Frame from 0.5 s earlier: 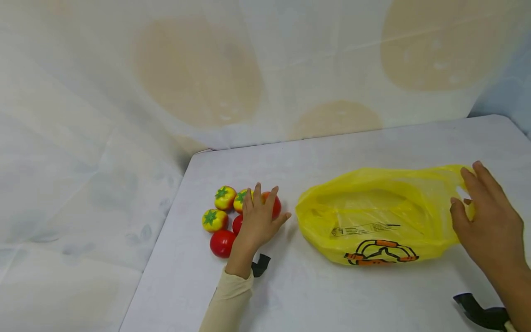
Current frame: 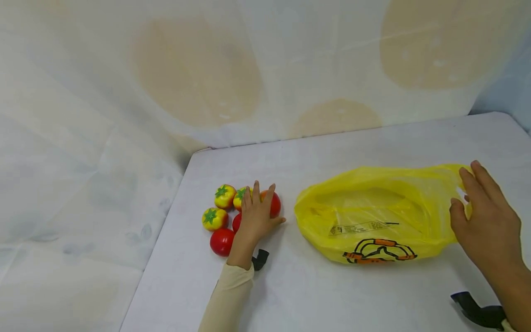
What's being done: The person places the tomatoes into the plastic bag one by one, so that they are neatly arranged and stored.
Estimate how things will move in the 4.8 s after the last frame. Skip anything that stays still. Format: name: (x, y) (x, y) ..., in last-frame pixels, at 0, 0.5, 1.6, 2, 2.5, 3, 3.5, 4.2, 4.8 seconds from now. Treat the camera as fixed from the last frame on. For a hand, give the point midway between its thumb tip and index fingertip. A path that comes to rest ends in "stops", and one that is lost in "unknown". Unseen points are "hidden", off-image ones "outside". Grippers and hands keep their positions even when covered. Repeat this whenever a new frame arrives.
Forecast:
red-orange tomato with green stem: (270, 204) (272, 203) (284, 174) (315, 178) (349, 203) (353, 217) (353, 226) stops
left hand: (281, 202) (282, 204) (293, 178) (324, 185) (353, 209) (362, 222) (363, 232) (365, 215) (299, 188)
right hand: (464, 183) (467, 184) (467, 185) (468, 188) (464, 189) (463, 192) stops

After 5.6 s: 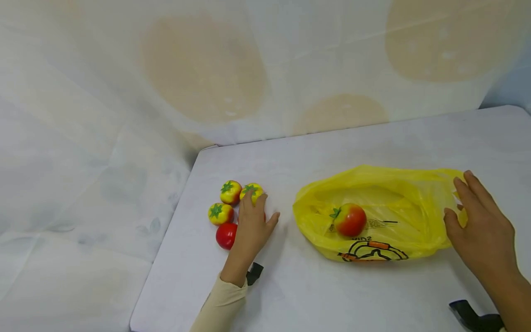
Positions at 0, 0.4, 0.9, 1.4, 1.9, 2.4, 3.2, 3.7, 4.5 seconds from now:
oval red tomato: (250, 219) (250, 219) (255, 218) (256, 218) (258, 205) (262, 197) (285, 186) (303, 180) (342, 184)
left hand: (275, 206) (268, 211) (264, 219) (264, 219) (266, 205) (262, 194) (295, 191) (312, 187) (351, 195)

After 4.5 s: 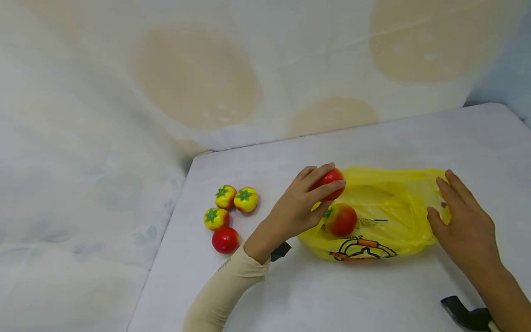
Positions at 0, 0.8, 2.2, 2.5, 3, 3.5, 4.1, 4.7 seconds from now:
oval red tomato: (329, 184) (368, 199) (381, 229) (381, 229) (376, 228) stops
left hand: (339, 194) (377, 211) (393, 242) (397, 244) (381, 222) (346, 195) (326, 187) (293, 181)

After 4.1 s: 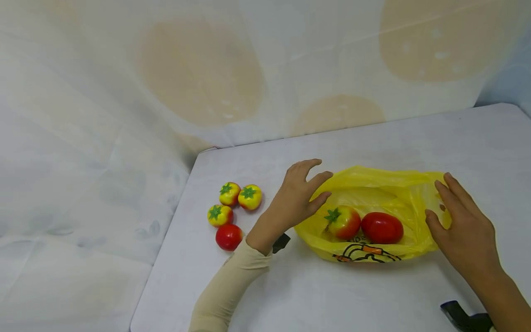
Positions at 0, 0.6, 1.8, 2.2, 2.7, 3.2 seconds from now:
left hand: (332, 185) (299, 179) (270, 193) (266, 194) (265, 196) (265, 190)

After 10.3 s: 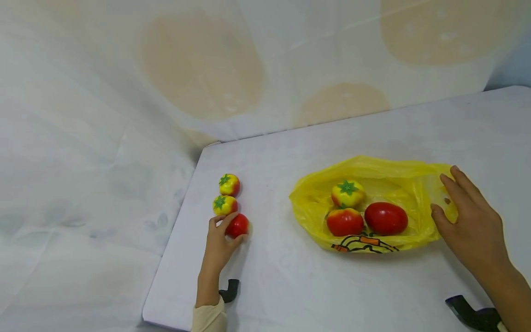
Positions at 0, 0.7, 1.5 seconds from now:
round red tomato: (237, 226) (257, 193) (299, 182)
left hand: (244, 225) (265, 196) (306, 188)

